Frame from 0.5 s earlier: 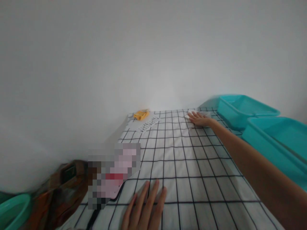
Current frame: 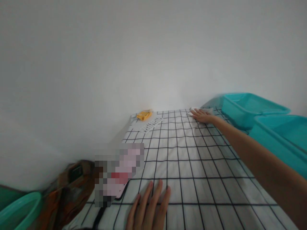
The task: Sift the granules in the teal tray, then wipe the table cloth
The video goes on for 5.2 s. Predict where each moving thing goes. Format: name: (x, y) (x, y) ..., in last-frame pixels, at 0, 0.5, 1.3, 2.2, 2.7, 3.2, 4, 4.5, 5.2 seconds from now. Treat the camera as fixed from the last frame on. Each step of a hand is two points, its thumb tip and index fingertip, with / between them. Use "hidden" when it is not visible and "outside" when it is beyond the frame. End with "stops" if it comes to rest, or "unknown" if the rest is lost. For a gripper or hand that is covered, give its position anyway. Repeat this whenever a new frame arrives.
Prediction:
white wiping tissue: (200, 113) (211, 127) (256, 181) (172, 155) (159, 148) (120, 175) (188, 170) (255, 174) (198, 169)
smartphone with pink screen and cable: (122, 172) (122, 172) (122, 172) (124, 172) (100, 188) (48, 212) (101, 202) (113, 191) (117, 183)

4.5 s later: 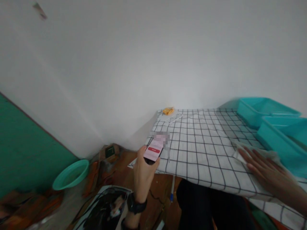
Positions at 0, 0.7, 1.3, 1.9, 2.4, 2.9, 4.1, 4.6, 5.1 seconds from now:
white wiping tissue: (255, 158) (209, 148) (213, 161) (267, 171) (266, 168) (268, 168) (192, 145) (255, 166) (180, 163)
left hand: (156, 157)/(147, 147) (158, 157)/(149, 147) (185, 178)/(189, 163) (181, 184)/(187, 167) (181, 190)/(186, 167) (182, 192)/(187, 168) (160, 183)/(167, 167) (163, 186)/(168, 168) (159, 178)/(164, 166)
right hand: (250, 171)/(243, 153) (200, 159)/(195, 146) (207, 173)/(199, 156) (256, 176)/(251, 159) (259, 182)/(252, 165) (259, 181)/(254, 164) (187, 154)/(181, 145) (253, 193)/(244, 172) (168, 179)/(165, 162)

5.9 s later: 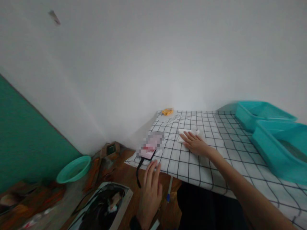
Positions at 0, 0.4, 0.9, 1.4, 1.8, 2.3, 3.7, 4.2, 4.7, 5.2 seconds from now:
white wiping tissue: (190, 137) (249, 161) (196, 169) (256, 175) (228, 157) (195, 155) (231, 127) (225, 119) (189, 122) (171, 140)
left hand: (154, 182)/(161, 164) (159, 180)/(164, 162) (170, 181)/(184, 164) (174, 179)/(185, 165) (176, 179)/(185, 164) (177, 180)/(185, 166) (182, 179)/(185, 166) unknown
right hand: (184, 142)/(179, 136) (241, 170)/(234, 154) (188, 183)/(180, 165) (249, 186)/(239, 165) (217, 163)/(213, 150) (188, 165)/(182, 154) (220, 129)/(223, 124) (216, 119)/(219, 116) (182, 126)/(181, 122) (168, 142)/(162, 138)

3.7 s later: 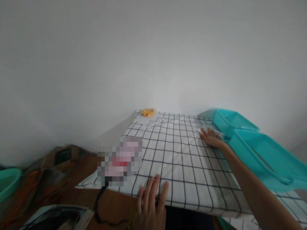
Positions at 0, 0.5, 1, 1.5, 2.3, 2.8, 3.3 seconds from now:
white wiping tissue: (210, 134) (205, 125) (172, 127) (152, 151) (171, 126) (182, 121) hidden
right hand: (201, 135)/(203, 130) (197, 124)/(199, 122) (164, 131)/(163, 126) (148, 155)/(140, 147) (166, 130)/(163, 125) (177, 122)/(174, 119) unknown

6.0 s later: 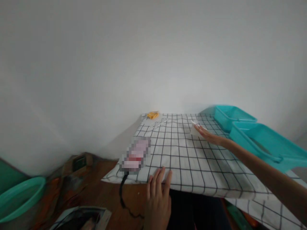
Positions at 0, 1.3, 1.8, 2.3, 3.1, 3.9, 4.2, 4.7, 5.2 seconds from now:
white wiping tissue: (198, 130) (185, 125) (182, 119) (183, 119) (184, 173) (181, 130) (179, 123) (177, 119) (237, 158)
left hand: (167, 191)/(171, 173) (170, 192)/(170, 175) (168, 190)/(168, 178) (167, 190)/(168, 179) (169, 187)/(169, 173) (167, 190)/(170, 174) (169, 189)/(169, 177) (170, 186)/(169, 175) (169, 190)/(171, 173)
right hand: (198, 137)/(191, 130) (180, 128)/(178, 125) (176, 121)/(175, 118) (177, 120)/(176, 117) (186, 197)/(172, 176) (176, 135)/(172, 131) (173, 125)/(171, 123) (176, 119)/(174, 117) (253, 177)/(234, 147)

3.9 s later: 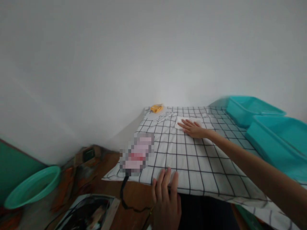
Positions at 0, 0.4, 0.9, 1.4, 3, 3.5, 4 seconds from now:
white wiping tissue: (188, 125) (185, 117) (183, 112) (261, 161) (207, 114) (206, 112) (211, 123)
right hand: (182, 130)/(178, 125) (179, 119)/(176, 116) (182, 112)/(179, 109) (286, 187)/(258, 147) (199, 116)/(198, 112) (201, 113)/(200, 109) (207, 128)/(201, 121)

